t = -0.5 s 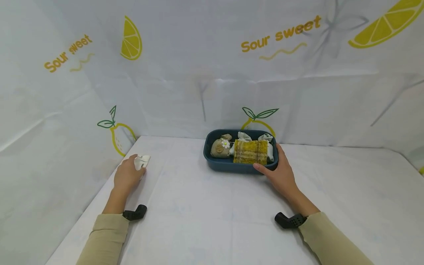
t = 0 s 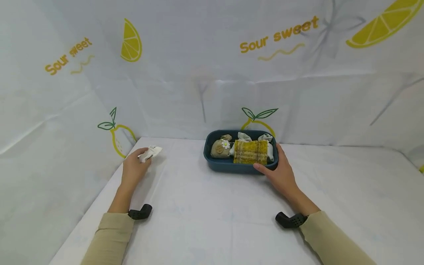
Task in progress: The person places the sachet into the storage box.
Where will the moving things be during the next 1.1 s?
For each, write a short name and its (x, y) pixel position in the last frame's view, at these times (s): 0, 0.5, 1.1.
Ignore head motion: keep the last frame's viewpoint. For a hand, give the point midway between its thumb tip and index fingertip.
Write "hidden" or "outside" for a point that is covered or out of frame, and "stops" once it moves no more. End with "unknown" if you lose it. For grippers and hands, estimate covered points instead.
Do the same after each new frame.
small white sachet: (150, 153) (190, 135) (231, 142)
left hand: (152, 155) (191, 138) (233, 145)

